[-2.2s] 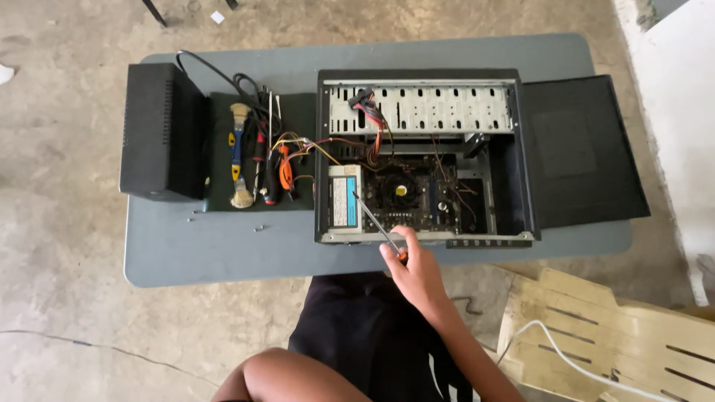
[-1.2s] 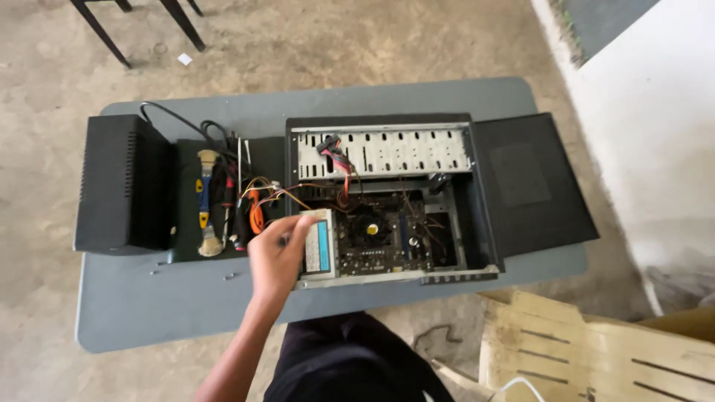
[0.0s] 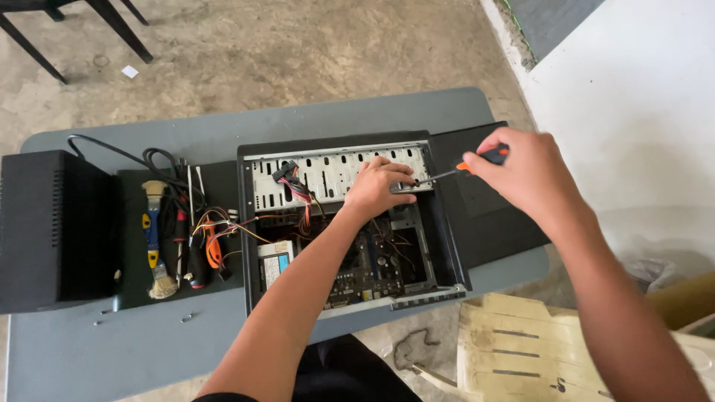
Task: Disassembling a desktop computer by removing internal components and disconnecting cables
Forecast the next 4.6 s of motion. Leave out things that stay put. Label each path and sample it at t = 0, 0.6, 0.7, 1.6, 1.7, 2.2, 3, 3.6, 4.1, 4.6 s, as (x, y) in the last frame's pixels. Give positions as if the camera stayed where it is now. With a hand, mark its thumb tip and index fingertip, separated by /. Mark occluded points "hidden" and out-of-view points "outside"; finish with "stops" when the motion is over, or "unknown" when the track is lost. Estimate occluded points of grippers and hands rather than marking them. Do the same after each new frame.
orange and black long screwdriver: (460, 168) (446, 163) (448, 157) (455, 145) (455, 145) (439, 139) (448, 143) (449, 137) (431, 110) (154, 271)
left hand: (413, 201)/(411, 184) (412, 199)/(410, 182) (412, 201)/(410, 181) (457, 159)/(459, 148) (457, 157)/(458, 149) (447, 157)/(455, 156) (451, 161)/(462, 161) (453, 151)/(438, 163) (459, 131)/(462, 128) (210, 278)/(230, 262)
right hand: (469, 160)/(483, 160) (460, 150)/(476, 165) (464, 146)/(468, 148) (481, 117)/(482, 102) (473, 111)/(491, 94) (463, 118)/(475, 85) (456, 119)/(467, 106) (499, 108)/(499, 95) (461, 177)/(440, 172) (350, 339)/(363, 339)

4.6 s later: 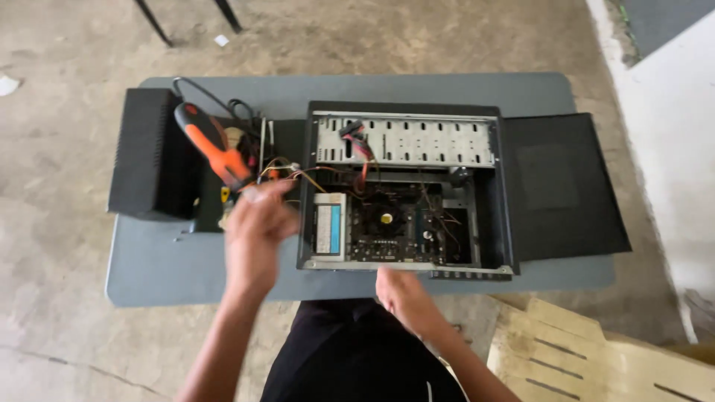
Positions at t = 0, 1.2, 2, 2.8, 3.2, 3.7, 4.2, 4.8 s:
orange and black long screwdriver: (236, 179) (296, 253) (304, 246) (150, 276) (169, 270) (181, 266) (211, 244) (280, 216)
silver hard drive: (459, 176) (462, 179) (453, 215) (201, 282) (199, 267) stops
left hand: (278, 195)/(295, 187) (307, 276)/(311, 284) (318, 262)/(315, 278) (170, 284)/(171, 288) (177, 278)/(178, 284) (192, 276)/(186, 281) (234, 254)/(229, 263) (310, 229)/(290, 237)
right hand: (385, 298)/(398, 301) (443, 193)/(471, 189) (458, 235)/(469, 247) (209, 288)/(222, 288) (212, 284)/(227, 249) (246, 303)/(239, 282) (356, 236)/(357, 235) (347, 240)/(359, 245)

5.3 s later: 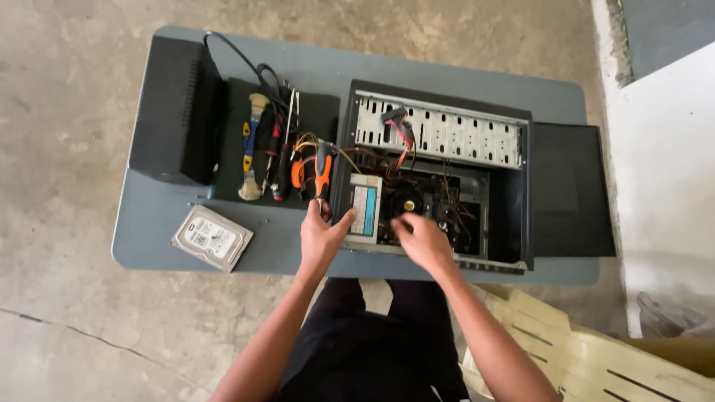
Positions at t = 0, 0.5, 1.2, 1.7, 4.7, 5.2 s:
gray power supply with cables: (364, 209) (364, 211) (379, 207) (398, 205) hidden hidden
black vented case side panel: (571, 190) (571, 190) (571, 190) (571, 190) (580, 242) (678, 170)
right hand: (389, 226)/(391, 228) (360, 208)/(380, 208) (385, 196)/(390, 199) (423, 191)/(411, 198) (588, 320)/(562, 305) (664, 290)/(654, 279)

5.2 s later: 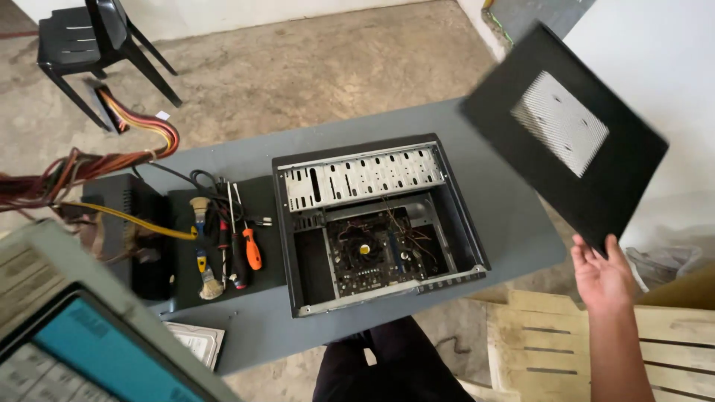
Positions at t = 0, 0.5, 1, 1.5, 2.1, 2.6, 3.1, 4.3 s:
orange and black long screwdriver: hidden (83, 258) (259, 254) (265, 252) (228, 250) (279, 260) (263, 297) (350, 303)
gray power supply with cables: hidden (207, 298) (342, 262) (352, 254) (426, 133) (368, 175) (353, 213) (317, 237)
black vented case side panel: (564, 132) (371, 223) (353, 227) (337, 239) (337, 239) (351, 220) (344, 242) (323, 244)
right hand: (610, 237)/(599, 230) (469, 225)/(461, 227) (439, 228)/(450, 217) (398, 248)/(384, 238) (450, 199)/(492, 122) (375, 213)/(409, 159) (361, 250)/(361, 216) (352, 267)/(352, 252)

